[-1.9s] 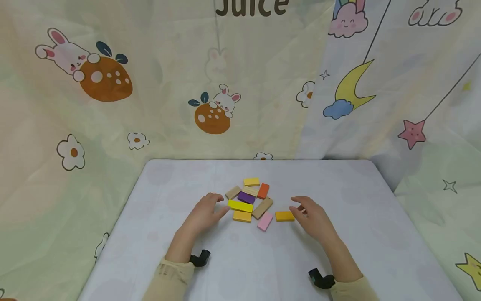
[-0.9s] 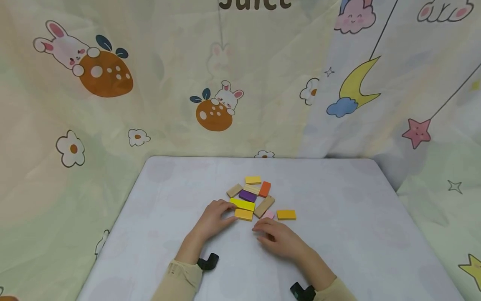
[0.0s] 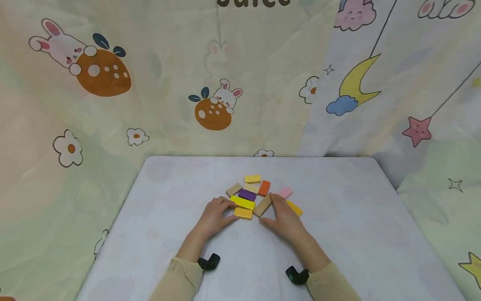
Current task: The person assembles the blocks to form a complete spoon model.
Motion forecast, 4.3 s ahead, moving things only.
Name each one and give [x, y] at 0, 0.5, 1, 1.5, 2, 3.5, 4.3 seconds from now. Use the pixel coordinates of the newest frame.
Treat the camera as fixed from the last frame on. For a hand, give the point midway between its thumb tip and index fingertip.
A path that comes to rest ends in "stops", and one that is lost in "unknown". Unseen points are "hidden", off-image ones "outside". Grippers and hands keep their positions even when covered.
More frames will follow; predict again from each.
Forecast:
short amber block: [243, 213] [246, 209] [248, 204] [247, 207] [245, 210] stops
long natural wood block: [263, 205] [264, 205] [264, 206] [264, 207] [265, 208] [246, 232] [246, 232]
long bright yellow block: [243, 202] [247, 199] [249, 194] stops
left hand: [238, 214] [242, 210] [244, 205] [242, 209] [241, 213] stops
right hand: [266, 208] [266, 207] [267, 208] [267, 209] [267, 209] [247, 234] [247, 235]

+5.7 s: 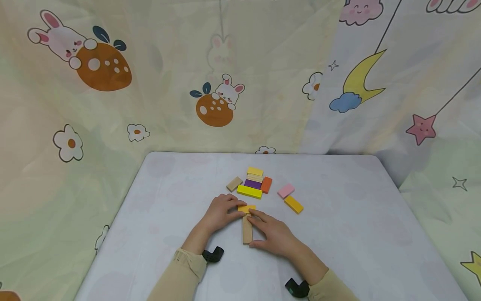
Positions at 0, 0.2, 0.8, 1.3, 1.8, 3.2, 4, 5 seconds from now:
long bright yellow block: [250, 191] [250, 191] [250, 191] [250, 191] [249, 191] [247, 200] stops
right hand: [249, 233] [249, 230] [263, 200] [261, 194] [260, 194] [258, 200] stops

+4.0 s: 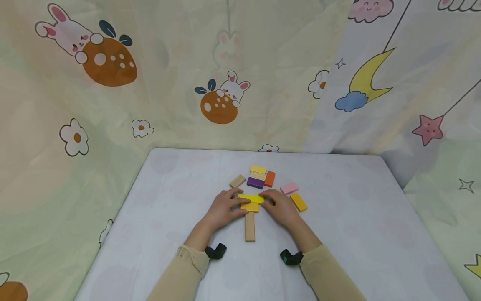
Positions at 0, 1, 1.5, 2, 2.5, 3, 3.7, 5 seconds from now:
right hand: [261, 200] [261, 200] [269, 196] [307, 192] [304, 198] [297, 203] stops

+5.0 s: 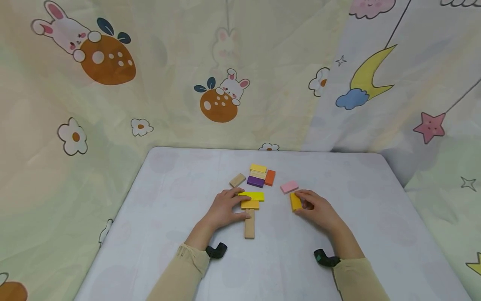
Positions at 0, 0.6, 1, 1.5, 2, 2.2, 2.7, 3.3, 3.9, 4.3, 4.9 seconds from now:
amber rectangular block: [296, 201] [274, 212] [258, 233] [251, 248] stops
right hand: [296, 203] [272, 215] [256, 234] [251, 253] [249, 255] [247, 254] [246, 254] [246, 255] [273, 210] [295, 186] [294, 187]

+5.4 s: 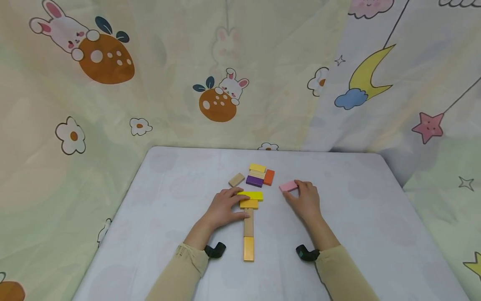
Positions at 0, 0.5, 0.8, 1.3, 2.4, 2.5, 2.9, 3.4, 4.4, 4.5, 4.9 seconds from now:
pink block: [289, 186] [289, 186] [289, 187] [289, 186] [250, 246] [249, 254] [247, 267] [247, 274] stops
right hand: [293, 188] [293, 188] [292, 187] [292, 186] [251, 248] [249, 256] [248, 270] [248, 278] stops

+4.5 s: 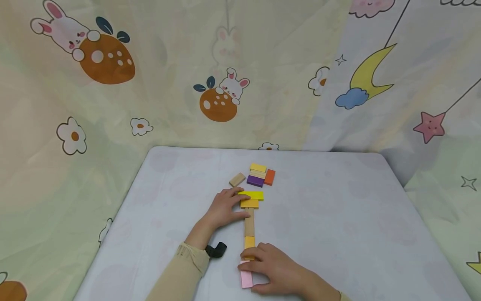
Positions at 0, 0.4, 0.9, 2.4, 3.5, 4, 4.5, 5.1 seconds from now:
right hand: [245, 280] [247, 281] [248, 281] [247, 281] [262, 228] [278, 179] [272, 177] [265, 180]

